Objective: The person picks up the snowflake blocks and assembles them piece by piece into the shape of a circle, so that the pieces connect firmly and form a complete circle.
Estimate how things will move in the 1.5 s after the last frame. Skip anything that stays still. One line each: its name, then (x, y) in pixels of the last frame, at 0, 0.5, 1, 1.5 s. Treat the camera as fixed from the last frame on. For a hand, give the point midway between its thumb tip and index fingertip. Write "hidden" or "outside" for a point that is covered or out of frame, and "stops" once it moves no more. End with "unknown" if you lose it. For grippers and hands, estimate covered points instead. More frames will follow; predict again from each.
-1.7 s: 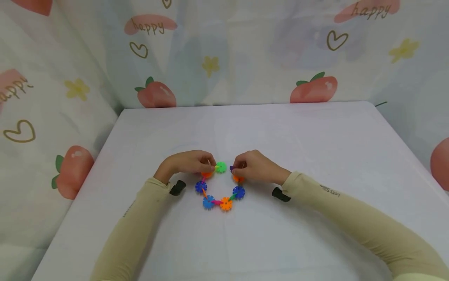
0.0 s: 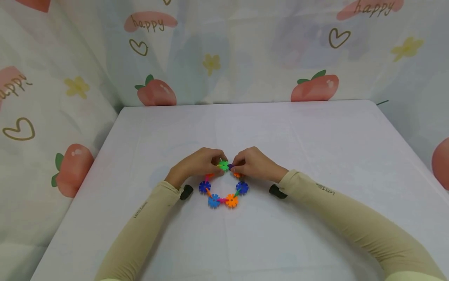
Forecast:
colorful snowflake block ring: (224, 185) (223, 185) (224, 185) (231, 158)
left hand: (233, 168) (231, 165) (202, 176) (208, 140)
right hand: (240, 171) (238, 171) (239, 172) (253, 153)

